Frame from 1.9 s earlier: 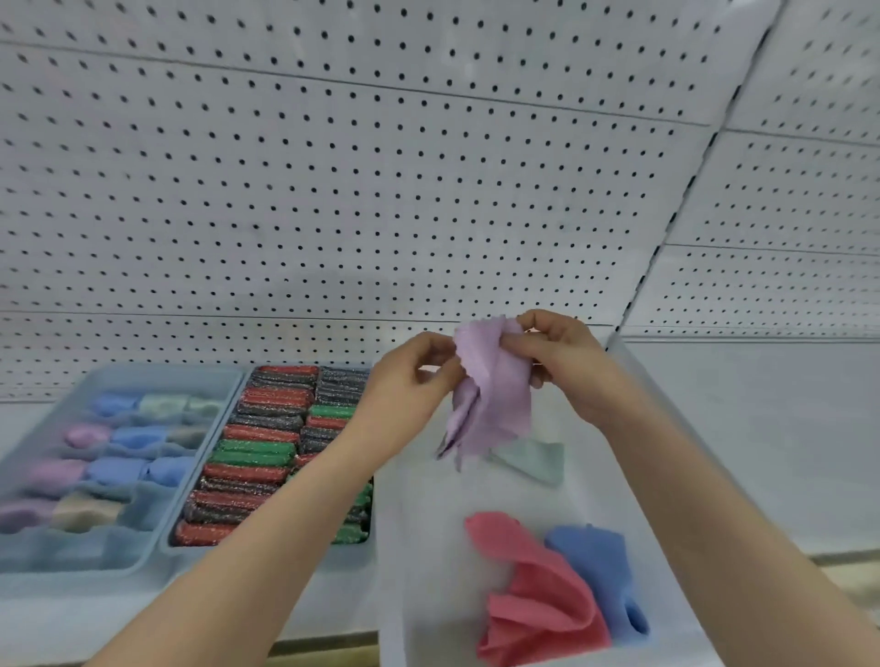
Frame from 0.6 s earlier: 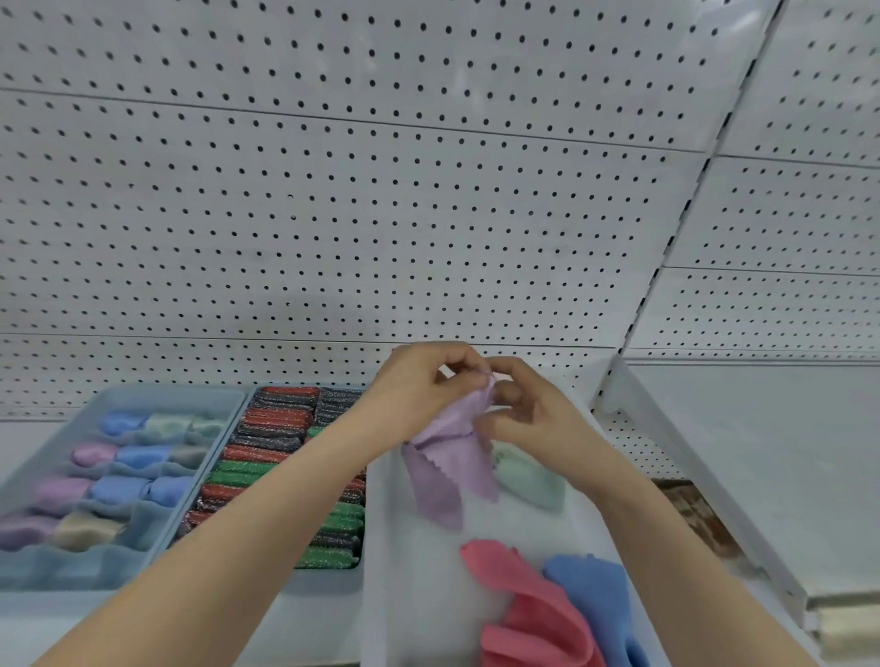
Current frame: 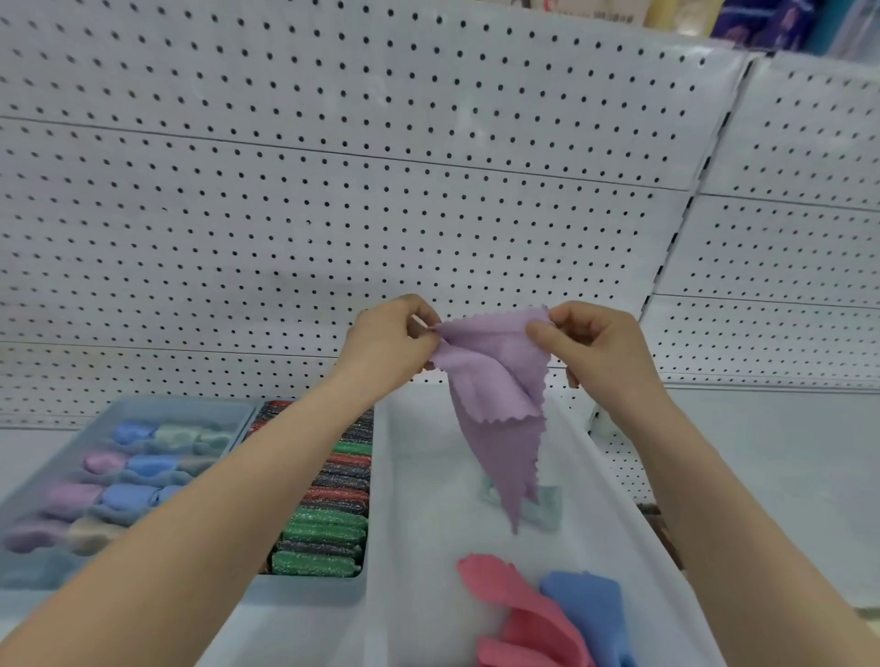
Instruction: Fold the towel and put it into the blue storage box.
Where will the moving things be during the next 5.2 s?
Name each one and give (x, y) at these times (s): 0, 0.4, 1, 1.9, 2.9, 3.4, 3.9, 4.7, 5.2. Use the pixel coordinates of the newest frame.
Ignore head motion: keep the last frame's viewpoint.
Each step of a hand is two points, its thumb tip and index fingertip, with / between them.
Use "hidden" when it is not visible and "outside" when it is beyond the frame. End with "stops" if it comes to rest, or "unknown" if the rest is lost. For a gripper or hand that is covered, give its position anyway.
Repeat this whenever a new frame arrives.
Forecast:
lilac towel: (498, 392) (434, 424) (457, 403) (488, 436) (473, 444) (478, 422) (463, 430) (480, 387) (472, 403)
left hand: (428, 332)/(440, 331) (423, 328)/(455, 318) (443, 336)/(455, 335) (459, 340)/(455, 339) (464, 345)/(470, 289) (487, 414)/(487, 384) (468, 419)/(470, 408) (439, 364)/(457, 363) (455, 362)/(469, 350)
right hand: (535, 326)/(538, 337) (475, 388)/(492, 364) (511, 361)/(507, 353) (543, 342)/(538, 343) (484, 373)/(496, 365) (507, 310)/(520, 309) (508, 310)/(517, 318) (510, 375)/(488, 378) (518, 351)/(490, 362)

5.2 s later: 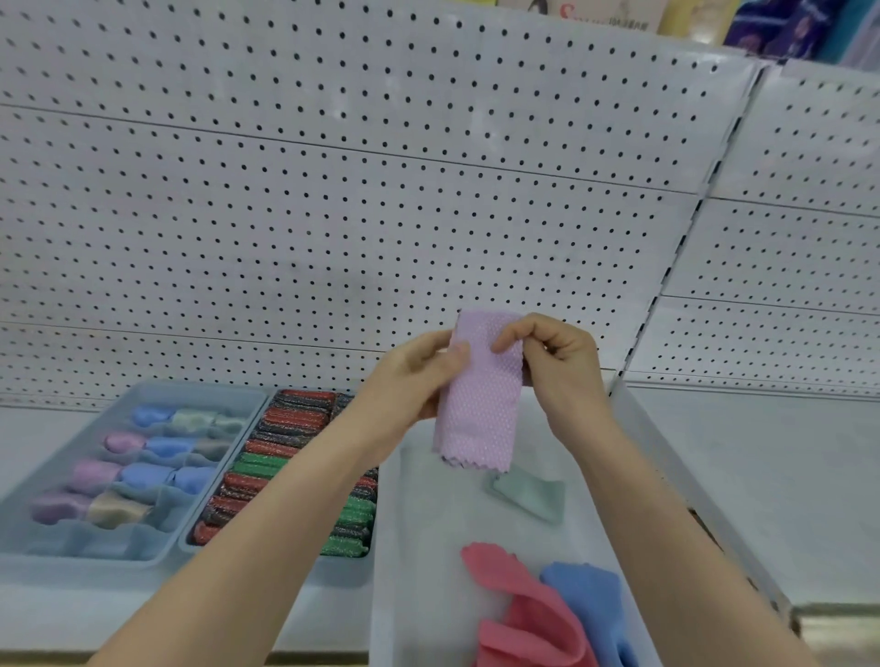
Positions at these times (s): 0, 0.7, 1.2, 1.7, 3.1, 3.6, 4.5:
lilac towel: (481, 391) (433, 427) (452, 417) (456, 435) (189, 466) (160, 509) hidden
left hand: (466, 350)/(479, 341) (405, 361)/(461, 406) (452, 389)/(461, 378) (451, 395)/(459, 396) (143, 470)/(155, 442) (69, 519)/(104, 511) (182, 490)/(203, 473)
right hand: (526, 344)/(499, 352) (466, 437)/(452, 429) (467, 403)/(466, 393) (491, 412)/(461, 408) (185, 479)/(188, 467) (190, 518)/(172, 494) (314, 436)/(317, 431)

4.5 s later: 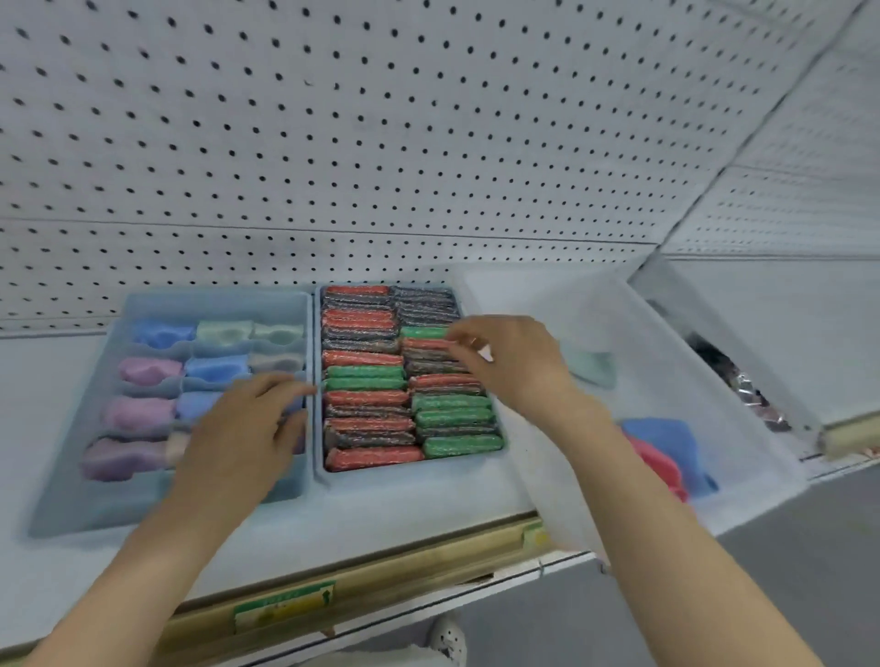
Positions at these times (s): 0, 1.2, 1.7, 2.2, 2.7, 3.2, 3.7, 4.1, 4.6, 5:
pale green towel: (588, 366) (583, 272) (522, 315) (532, 278) (507, 273) (512, 258) (503, 262) (458, 309) (304, 351) (180, 425)
left hand: (296, 418)/(310, 396) (616, 287)/(593, 229) (529, 268)/(536, 251) (542, 234)/(546, 243) (519, 255)/(512, 242) (511, 303)/(524, 236) (500, 271)/(510, 244) (423, 296)/(445, 302) (288, 361)/(282, 324) (54, 452)/(52, 412)
right hand: (452, 344)/(445, 337) (668, 202)/(636, 202) (558, 272)/(538, 256) (580, 239)/(568, 244) (535, 302)/(526, 260) (523, 282)/(526, 283) (510, 280)/(515, 240) (473, 312)/(490, 312) (323, 358)/(321, 334) (219, 440)/(213, 413)

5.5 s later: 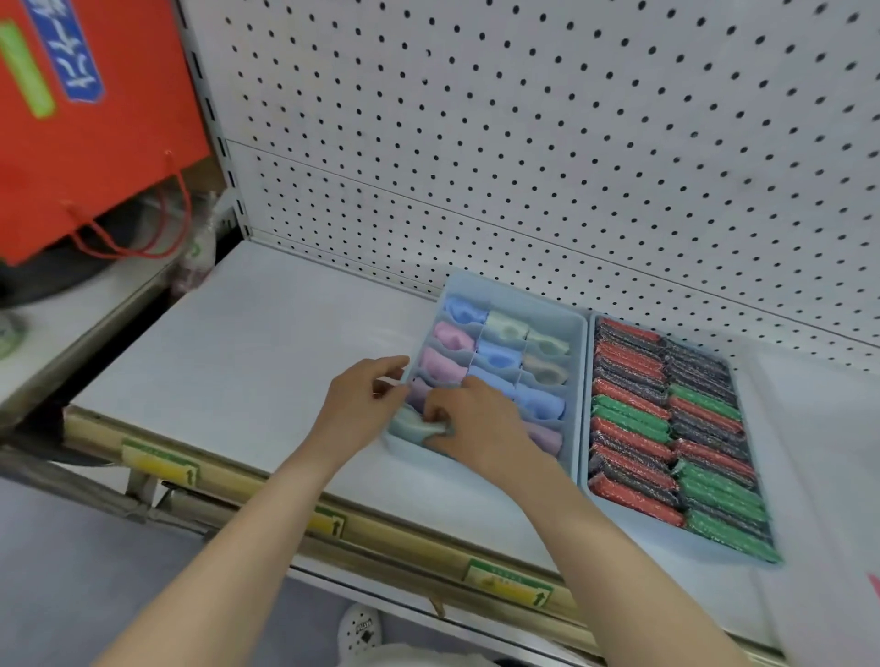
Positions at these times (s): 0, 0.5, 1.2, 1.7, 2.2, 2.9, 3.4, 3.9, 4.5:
bright pink towel: (875, 586) (875, 586) outside outside outside outside outside outside outside
left hand: (404, 384)/(407, 358) (401, 387)/(408, 356) (841, 509)/(856, 498) outside outside outside outside outside outside
right hand: (423, 431)/(428, 421) (427, 434)/(435, 436) outside outside outside outside outside outside outside

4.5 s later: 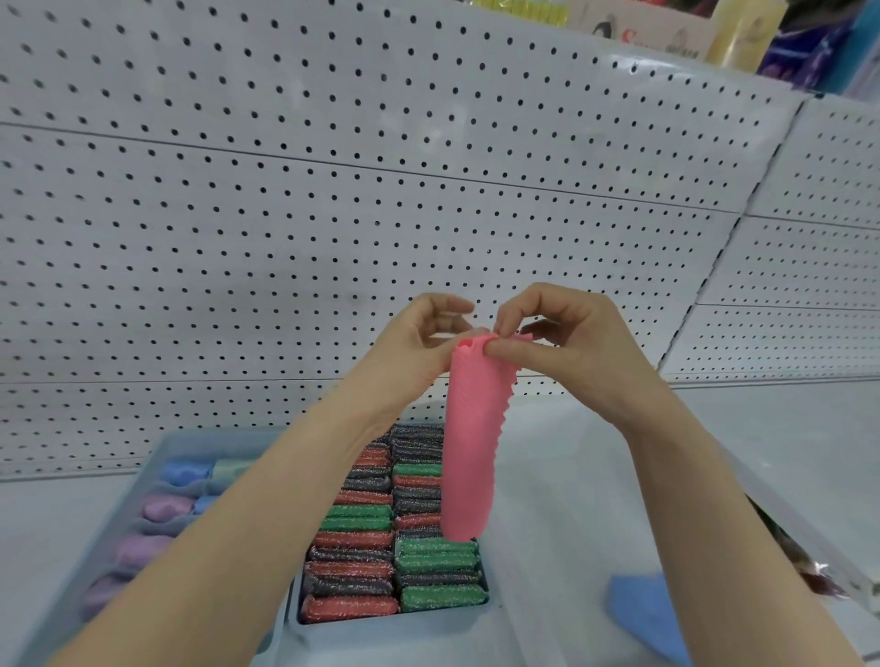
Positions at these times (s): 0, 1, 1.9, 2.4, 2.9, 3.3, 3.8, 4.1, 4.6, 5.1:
bright pink towel: (476, 433) (468, 419) (493, 451) (447, 439) (436, 433) (439, 432) (453, 427) (453, 427) (439, 427) (434, 428)
left hand: (479, 335)/(478, 311) (455, 367)/(470, 347) (491, 379)/(484, 335) (492, 357)/(472, 353) (477, 354)/(463, 348) (479, 352)/(469, 345) (469, 334)/(463, 349) (449, 341)/(449, 356) (426, 335)/(426, 349) (464, 330)/(475, 326)
right hand: (490, 350)/(501, 337) (488, 361)/(490, 352) (509, 357)/(498, 341) (504, 349)/(495, 339) (494, 353)/(509, 321) (492, 354)/(488, 343) (486, 377)/(477, 359) (491, 387)/(458, 375) (474, 390)/(474, 390) (464, 346)/(497, 323)

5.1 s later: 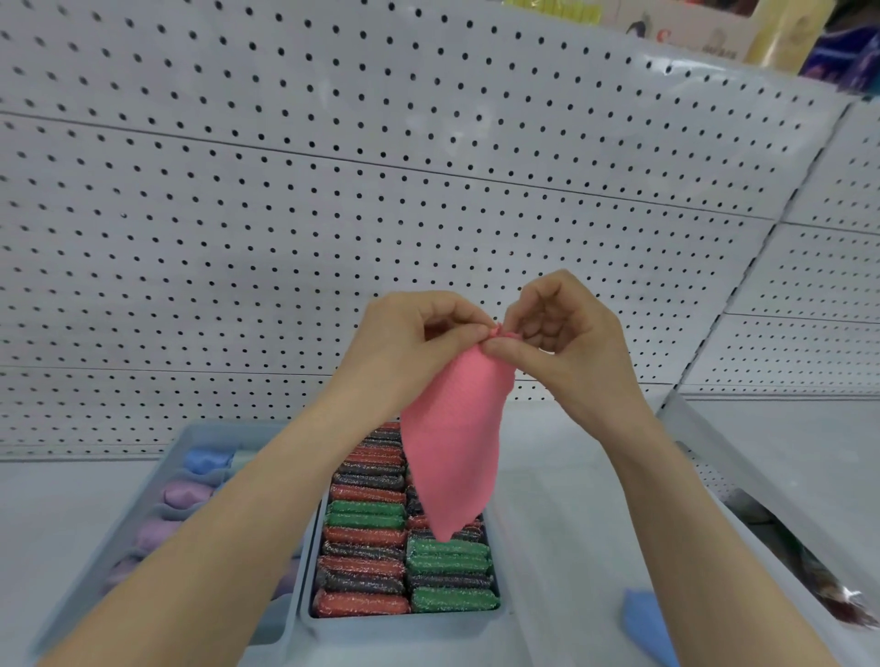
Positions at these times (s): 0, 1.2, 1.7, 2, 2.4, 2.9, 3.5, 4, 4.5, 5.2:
bright pink towel: (457, 429) (474, 408) (484, 404) (468, 433) (472, 409) (476, 417) (501, 377) (453, 429) (466, 415) (447, 392)
left hand: (485, 332)/(497, 328) (440, 333)/(441, 299) (428, 314)/(446, 302) (474, 334)/(487, 314) (453, 315)/(485, 322) (465, 421)/(486, 404) (496, 403)/(500, 373) (463, 386)/(460, 365) (442, 373)/(454, 374) (443, 393)/(447, 387)
right hand: (485, 348)/(519, 326) (507, 336)/(518, 342) (506, 371)/(522, 361) (487, 352)/(496, 339) (488, 329)/(501, 322) (516, 308)/(530, 301) (533, 271)/(549, 266) (477, 380)/(454, 408) (505, 389)/(491, 400) (487, 411)/(456, 363)

